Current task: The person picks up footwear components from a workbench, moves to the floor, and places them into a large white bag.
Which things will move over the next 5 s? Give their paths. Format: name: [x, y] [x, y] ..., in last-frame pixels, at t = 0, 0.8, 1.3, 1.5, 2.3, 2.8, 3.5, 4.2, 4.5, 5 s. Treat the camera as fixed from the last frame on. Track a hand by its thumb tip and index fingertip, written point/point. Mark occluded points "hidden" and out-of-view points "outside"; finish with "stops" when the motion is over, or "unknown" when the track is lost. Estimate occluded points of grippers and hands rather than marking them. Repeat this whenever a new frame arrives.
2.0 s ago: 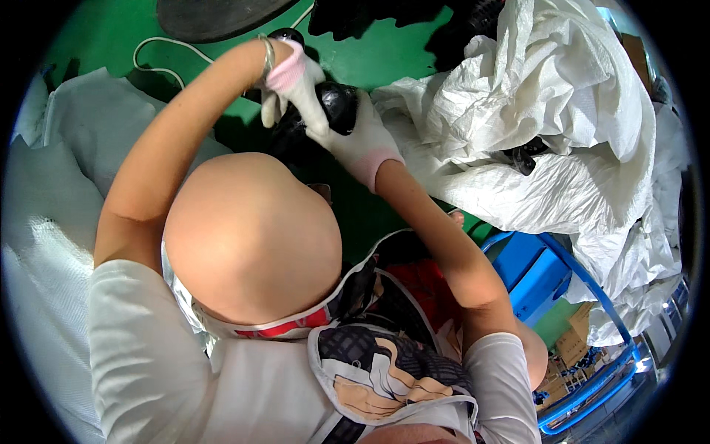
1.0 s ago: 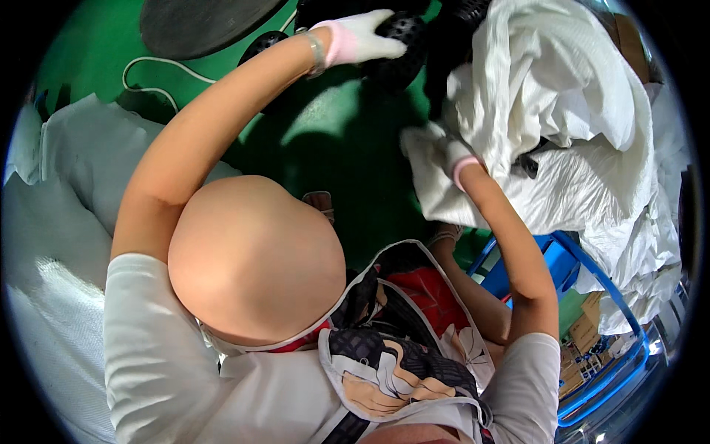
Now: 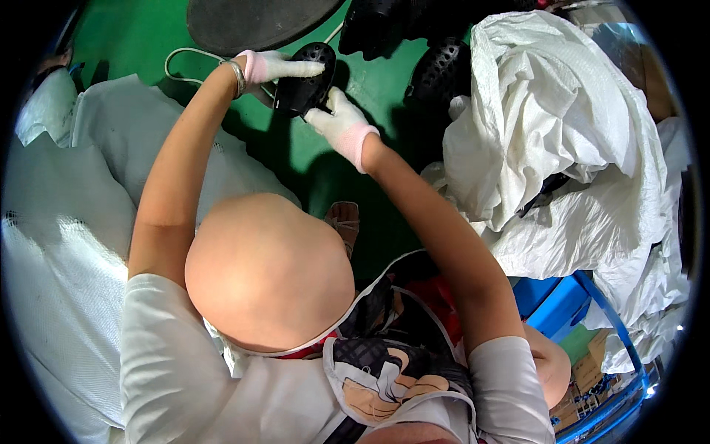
large white woven sack: [549, 150] [549, 150] [549, 150] [549, 150] [549, 150] [541, 194] [559, 209] [536, 206] [536, 175] [536, 175]
black perforated shoe upper: [305, 80] [387, 11] [395, 7] [399, 25] [383, 48] hidden hidden hidden hidden hidden
black perforated shoe upper: hidden hidden hidden hidden hidden hidden [549, 186] [576, 198] [583, 194] [487, 25]
left hand: [324, 71]/[306, 75] outside outside outside [400, 4]/outside [588, 150]/[591, 121] [520, 154]/[539, 148] [507, 123]/[527, 104] [577, 175]/[568, 152] [521, 26]/[524, 17]
right hand: [307, 113]/[321, 91] [418, 27]/[420, 28] [453, 64]/[460, 79] [460, 61]/[448, 67] [456, 64]/[443, 66] [542, 193]/[533, 200] [511, 181]/[522, 170] [587, 194]/[582, 200] [597, 182]/[590, 166] [537, 11]/outside

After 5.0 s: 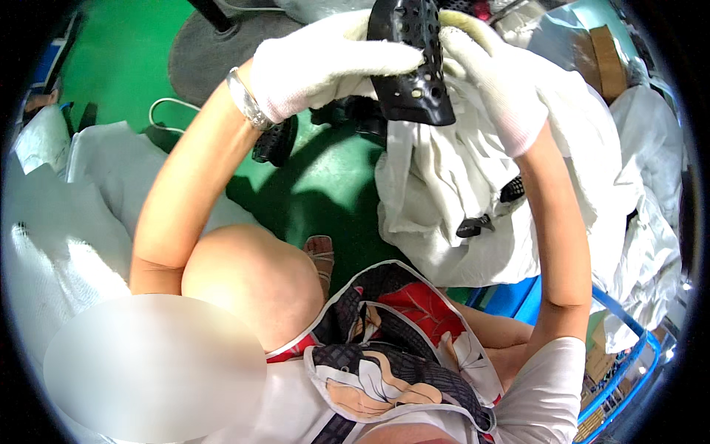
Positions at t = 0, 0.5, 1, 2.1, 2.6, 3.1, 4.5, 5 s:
large white woven sack: [488, 183] [488, 183] [488, 183] [490, 199] [490, 198] [490, 198] [497, 175] [492, 159]
black perforated shoe upper: [410, 61] [370, 83] [417, 111] [360, 98] [362, 105] hidden hidden hidden
small black shoe upper: [475, 226] [475, 226] [475, 226] [475, 226] [486, 234] [457, 234] hidden hidden
left hand: [424, 58]/[440, 46] [356, 56]/[378, 42] [384, 110]/[395, 79] [374, 127]/[394, 105] [380, 134]/[408, 103] [399, 124]/[421, 92] [403, 68]/[402, 52] [375, 165]/[382, 145]
right hand: [451, 36]/[439, 23] [441, 76]/[435, 63] [421, 70]/[408, 73] [522, 151]/[523, 135] [498, 220]/[497, 214] [469, 229]/[475, 216] [455, 151]/[457, 146] [513, 184]/[512, 174]

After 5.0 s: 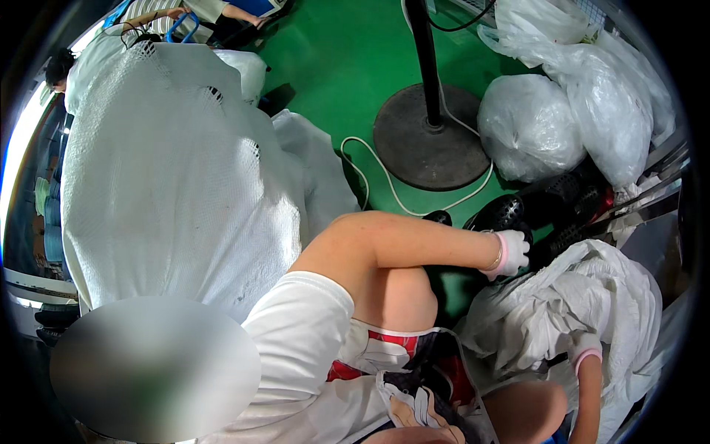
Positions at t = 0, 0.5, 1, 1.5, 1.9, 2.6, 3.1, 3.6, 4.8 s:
large white woven sack: [566, 316] [560, 312] [553, 339] [579, 323] [565, 334] [558, 320] [552, 333] stops
black perforated shoe upper: [572, 344] [572, 344] [572, 344] [572, 344] [572, 344] hidden hidden [611, 363] [526, 238]
left hand: [491, 279]/[503, 268] [575, 329]/[584, 298] [614, 293]/[615, 283] [641, 239]/[653, 229] [636, 271]/[644, 258] [616, 325]/[626, 321] [610, 352]/[621, 354] [619, 337]/[644, 327] [533, 232]/[530, 229]
right hand: [569, 342]/[574, 335] [581, 325]/[587, 316] [586, 324]/[577, 333] unknown

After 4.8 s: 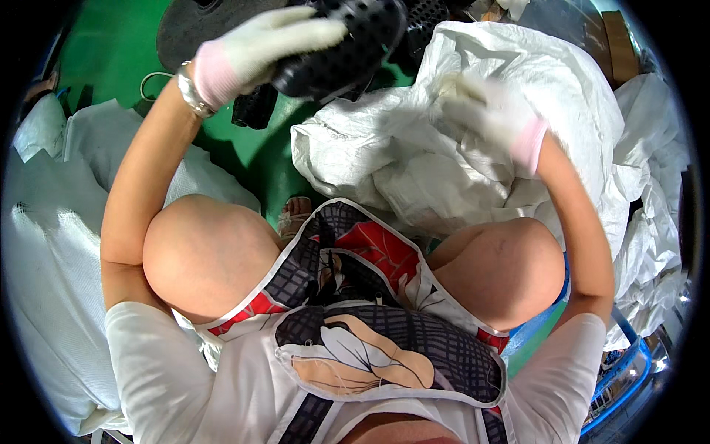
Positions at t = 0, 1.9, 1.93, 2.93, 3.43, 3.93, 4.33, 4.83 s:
large white woven sack: [466, 144] [466, 144] [466, 144] [482, 151] [490, 146] [538, 150] [532, 134] [526, 138]
black perforated shoe upper: [338, 47] [361, 44] [363, 44] [357, 44] stops
left hand: [338, 29]/[347, 34] [339, 85]/[364, 33] [337, 85]/[364, 33] [539, 38]/[545, 25] [592, 66]/[577, 55] [624, 122]/[627, 118] [597, 82]/[595, 79] [564, 59]/[567, 63]
right hand: [455, 113]/[452, 82] [441, 58]/[447, 18] [448, 60]/[452, 21] [517, 138]/[513, 128] [584, 134]/[591, 120] [541, 85]/[545, 76] [541, 58]/[544, 51] [533, 41]/[536, 34]

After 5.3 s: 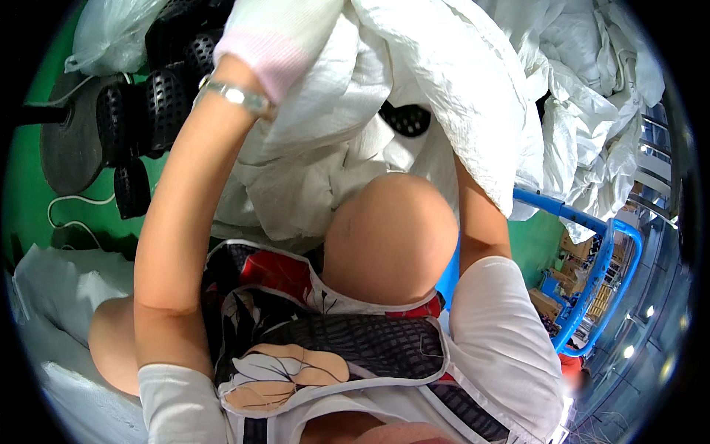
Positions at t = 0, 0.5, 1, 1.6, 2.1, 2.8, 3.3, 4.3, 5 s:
large white woven sack: [377, 117] [328, 156] [307, 178] [261, 189] [261, 189] [261, 189] [261, 189] [261, 189] [279, 171]
black perforated shoe upper: hidden [370, 128] [378, 78] [430, 67] [138, 99] [78, 181] stops
black perforated shoe upper: hidden [432, 120] [456, 82] [500, 102] [432, 49] [339, 119] [147, 216] [100, 215] [85, 196]
small black shoe upper: [132, 188] [132, 188] [132, 188] [132, 188] [132, 188] [129, 183] [127, 202] [108, 198] [108, 198]
left hand: outside [313, 31]/[309, 27] [327, 173]/[319, 164] [438, 91]/[423, 64] [50, 100]/[86, 64] [121, 177]/[112, 179] [117, 187]/[108, 185] [85, 229]/[93, 216] [67, 207]/[76, 173]
right hand: [379, 43]/[377, 25] [406, 90]/[389, 81] [449, 72]/[435, 64] [472, 87]/[458, 74] [366, 28]/[321, 22] [319, 108]/[315, 109] [116, 219]/[113, 208] [155, 182]/[165, 192] [206, 189]/[215, 178]

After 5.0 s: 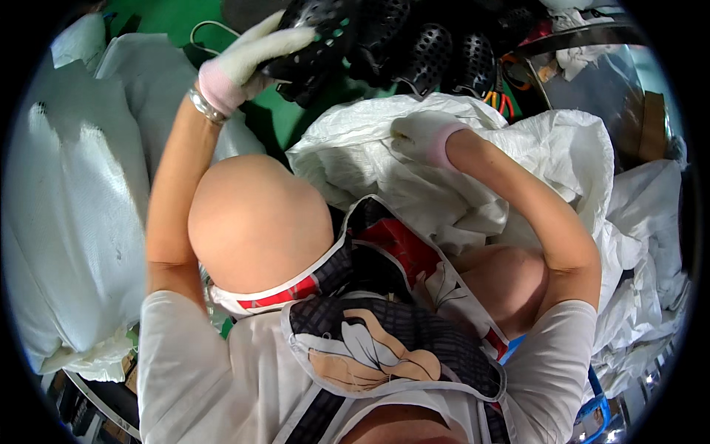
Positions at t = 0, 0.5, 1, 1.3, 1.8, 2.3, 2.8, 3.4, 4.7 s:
black perforated shoe upper: [313, 44] [462, 40] [418, 63] [423, 57] [423, 51] [422, 53] [424, 55] [418, 61] [418, 61]
stack of black shoe uppers: [475, 63] [475, 63] [475, 63] [484, 63] [483, 64] [486, 69] [489, 69] [485, 74] [481, 80]
left hand: [306, 32]/[322, 20] [463, 17]/outside [402, 94]/[450, 66] [397, 83]/[429, 62] [403, 67]/[430, 45] [405, 62]/[426, 46] [404, 72]/[427, 55] [380, 15]/[351, 10] [335, 118]/[317, 115]
right hand: [399, 141]/[406, 139] [492, 27]/[474, 20] [434, 66]/[429, 67] [479, 48]/[487, 35] [484, 75]/[496, 42] [488, 77]/[505, 43] [487, 78]/[508, 49] [483, 71]/[501, 61] [490, 208]/[491, 181]

